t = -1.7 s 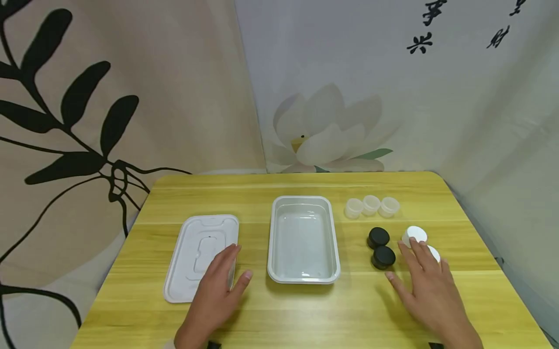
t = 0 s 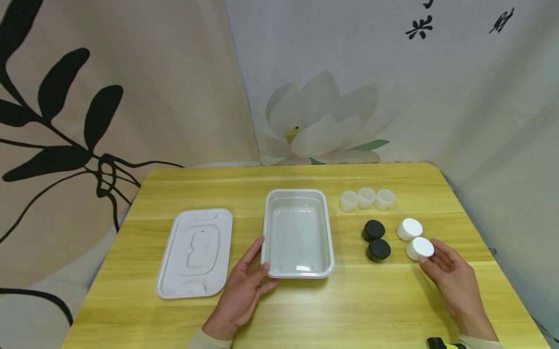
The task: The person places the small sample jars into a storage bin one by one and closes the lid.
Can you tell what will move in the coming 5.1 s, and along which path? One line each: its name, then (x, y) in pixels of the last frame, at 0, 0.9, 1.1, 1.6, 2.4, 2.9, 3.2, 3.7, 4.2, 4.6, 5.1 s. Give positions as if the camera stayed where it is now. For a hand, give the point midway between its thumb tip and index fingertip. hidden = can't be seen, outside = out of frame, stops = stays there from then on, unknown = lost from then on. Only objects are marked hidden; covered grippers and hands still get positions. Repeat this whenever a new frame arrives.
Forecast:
small white jar: (420, 249) (423, 236) (400, 223) (332, 206) (284, 206) (284, 212) stops
right hand: (419, 248) (421, 233) (397, 222) (330, 204) (281, 203) (280, 209) (281, 209) (306, 198) (370, 212) (413, 223) (412, 230)

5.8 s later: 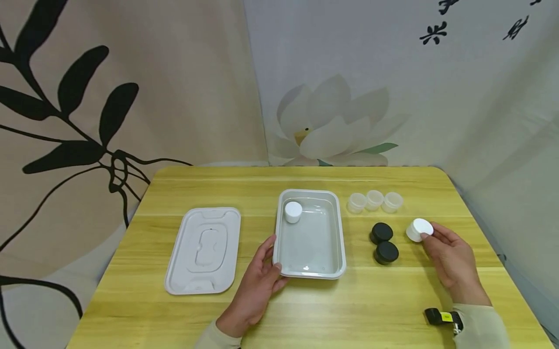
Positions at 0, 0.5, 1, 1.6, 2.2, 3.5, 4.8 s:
small white jar: (419, 230) (400, 209) (348, 206) (305, 216) (289, 227) stops
right hand: (419, 227) (399, 209) (347, 204) (302, 213) (288, 223) (302, 212) (385, 244)

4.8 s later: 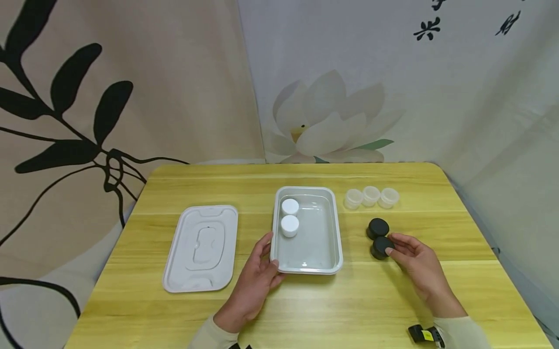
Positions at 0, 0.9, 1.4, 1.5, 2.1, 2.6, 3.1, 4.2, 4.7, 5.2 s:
small black jar: (382, 248) (381, 243) (355, 227) (342, 227) (295, 238) (288, 243) stops
right hand: (382, 240) (377, 238) (350, 223) (338, 223) (291, 236) (282, 241) (280, 241) (287, 236) (332, 205) (379, 214)

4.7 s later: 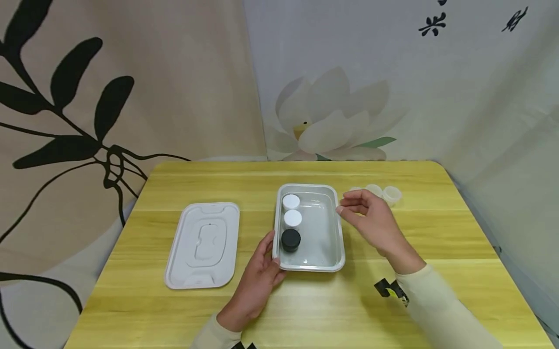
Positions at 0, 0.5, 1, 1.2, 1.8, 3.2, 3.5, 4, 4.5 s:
small black jar: (378, 226) (378, 226) (378, 226) (378, 226) (374, 224) (304, 240) (295, 247) (287, 253) (288, 254)
right hand: (335, 203) (382, 213) (381, 222) (378, 223) (372, 219) (299, 239) (289, 247) (284, 253) (284, 255)

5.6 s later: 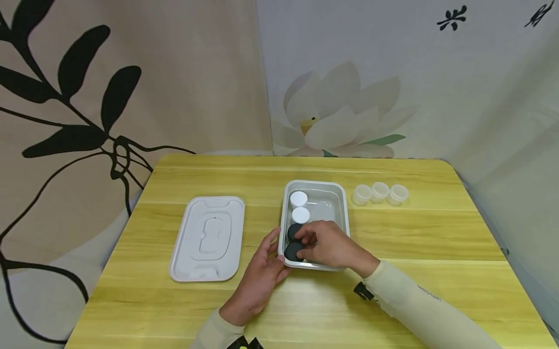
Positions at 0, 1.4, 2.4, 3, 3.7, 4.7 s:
small translucent jar: (397, 195) (397, 195) (399, 193) (406, 195) (389, 186) (330, 193)
right hand: (292, 248) (382, 195) (396, 191) (403, 192) (385, 184) (327, 192)

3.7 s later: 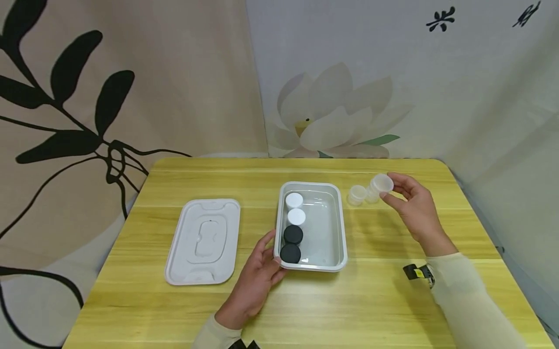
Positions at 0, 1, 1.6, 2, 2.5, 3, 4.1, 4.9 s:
small translucent jar: (381, 186) (323, 194) (313, 194) (312, 197) (311, 200) (310, 202) (314, 205) (314, 205)
right hand: (378, 184) (321, 193) (310, 194) (309, 196) (311, 199) (310, 201) (327, 182) (379, 181)

